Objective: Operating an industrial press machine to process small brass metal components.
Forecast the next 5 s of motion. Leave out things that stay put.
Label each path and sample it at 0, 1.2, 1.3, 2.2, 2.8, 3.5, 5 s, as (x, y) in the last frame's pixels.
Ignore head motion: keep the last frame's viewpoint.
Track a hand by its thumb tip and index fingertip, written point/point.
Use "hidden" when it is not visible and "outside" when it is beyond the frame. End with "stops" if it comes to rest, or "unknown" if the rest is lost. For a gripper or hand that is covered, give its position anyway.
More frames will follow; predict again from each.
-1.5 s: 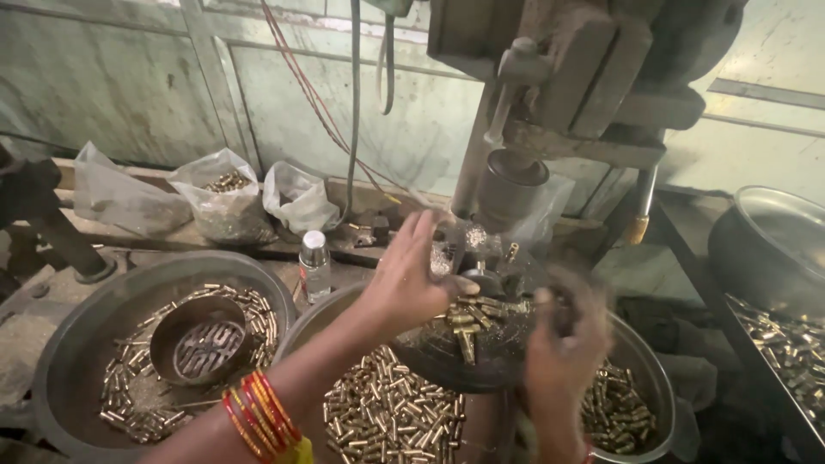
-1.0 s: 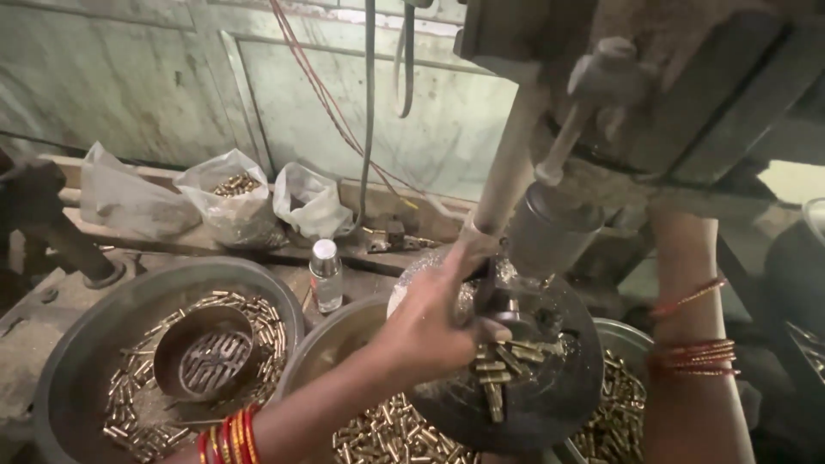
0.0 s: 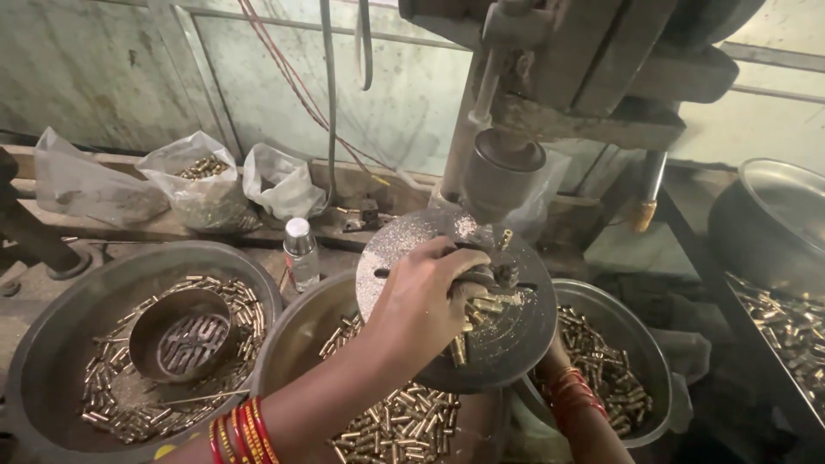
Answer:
round steel holding jig: (474, 280) (450, 266) (454, 275) (473, 266) (463, 272) (472, 267) (428, 255)
left hand: (473, 290)/(485, 259) (447, 271)/(461, 265) (451, 275)/(463, 274) (455, 262)/(451, 231) (454, 273)/(450, 199) (464, 274)/(481, 247) (429, 264)/(431, 243)
right hand: (520, 314)/(520, 313) (496, 285)/(503, 267) (498, 285)/(503, 266) (507, 287)/(503, 268) (576, 99)/(595, 69) (538, 283)/(531, 281) (544, 309)/(543, 297)

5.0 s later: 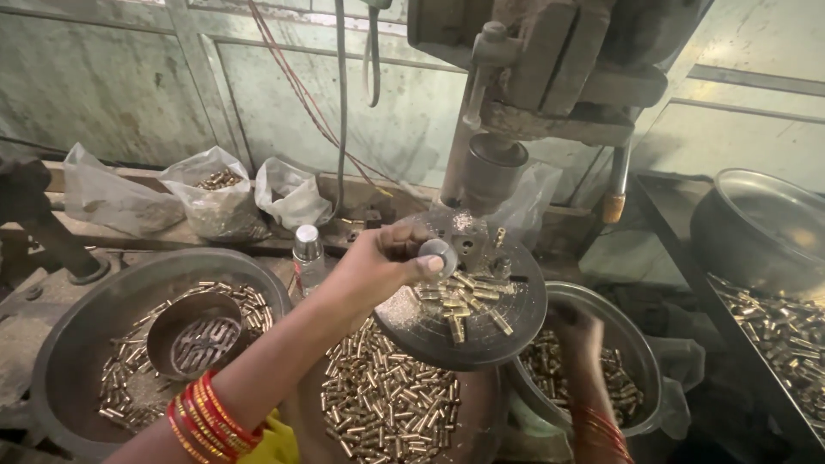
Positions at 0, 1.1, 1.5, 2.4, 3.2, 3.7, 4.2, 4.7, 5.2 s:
round steel holding jig: (437, 258) (470, 290) (452, 265) (473, 265) (453, 264) (402, 275) (361, 252) (358, 265) (341, 269)
handful of brass components: (464, 298) (464, 298) (464, 298) (464, 298) (464, 298) (454, 285) (417, 281) (400, 288) (356, 284)
small brass pins: hidden (496, 289) (465, 248) hidden hidden hidden hidden hidden hidden
left hand: (438, 266)/(439, 247) (469, 298)/(476, 277) (456, 278)/(454, 263) (469, 270)/(453, 195) (446, 268)/(469, 247) (407, 275)/(409, 252) (369, 249)/(366, 244) (354, 259)/(357, 256) (331, 269)/(339, 259)
right hand: (544, 314)/(544, 303) (511, 287)/(510, 274) (509, 278)/(512, 257) (586, 142)/(594, 116) (560, 235)/(562, 215) (487, 288)/(480, 263) (444, 288)/(431, 258) (441, 298)/(428, 265) (380, 303)/(363, 254)

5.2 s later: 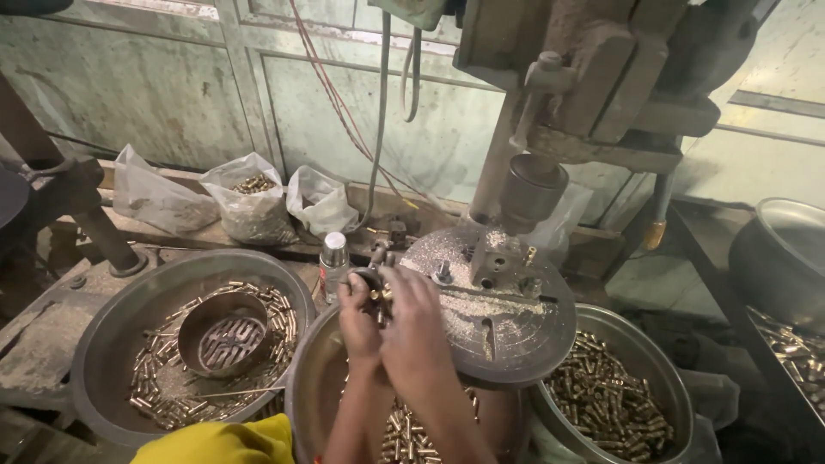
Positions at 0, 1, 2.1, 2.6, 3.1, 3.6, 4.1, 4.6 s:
round steel holding jig: (365, 281) (376, 337) (415, 313) (481, 362) (482, 361) (490, 360) (485, 340) (508, 283)
small brass pins: hidden hidden hidden (513, 353) (510, 357) (518, 356) (508, 324) hidden
left hand: (355, 280)/(364, 271) (381, 336)/(373, 323) (417, 318)/(413, 299) (480, 364)/(485, 345) (484, 360)/(487, 349) (489, 357)/(491, 352) (492, 344)/(492, 332) (487, 300)/(506, 267)
right hand: (404, 318)/(390, 268) (591, 425)/(602, 388) (608, 343)/(606, 325) (524, 345)/(523, 334) (526, 339)/(524, 333) (536, 342)/(535, 335) (530, 329)/(525, 315) (532, 325)/(525, 311)

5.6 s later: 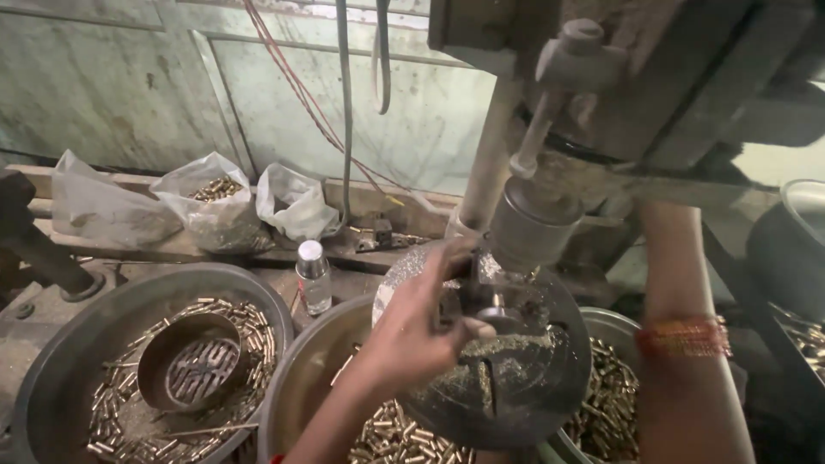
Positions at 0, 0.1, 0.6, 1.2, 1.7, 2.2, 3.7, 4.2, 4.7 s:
round steel holding jig: (494, 317) (495, 317) (494, 319) (478, 335) (462, 322) (465, 326) (485, 316) (491, 311) (485, 315)
small brass pins: hidden hidden hidden hidden (537, 335) (504, 335) hidden hidden hidden
left hand: (491, 324)/(479, 240) (489, 322)/(472, 244) (483, 324)/(505, 295) (487, 346)/(496, 321) (462, 331)/(481, 308) (456, 329)/(480, 310) (461, 321)/(469, 234) (481, 321)/(477, 238) (481, 325)/(497, 293)
right hand: (606, 133)/(624, 105) (613, 143)/(624, 118) (564, 335)/(552, 316) (555, 361)/(559, 353) (560, 354)/(554, 321) (521, 346)/(518, 320) (626, 203)/(676, 156) (610, 151)/(612, 129) (551, 339)/(541, 341)

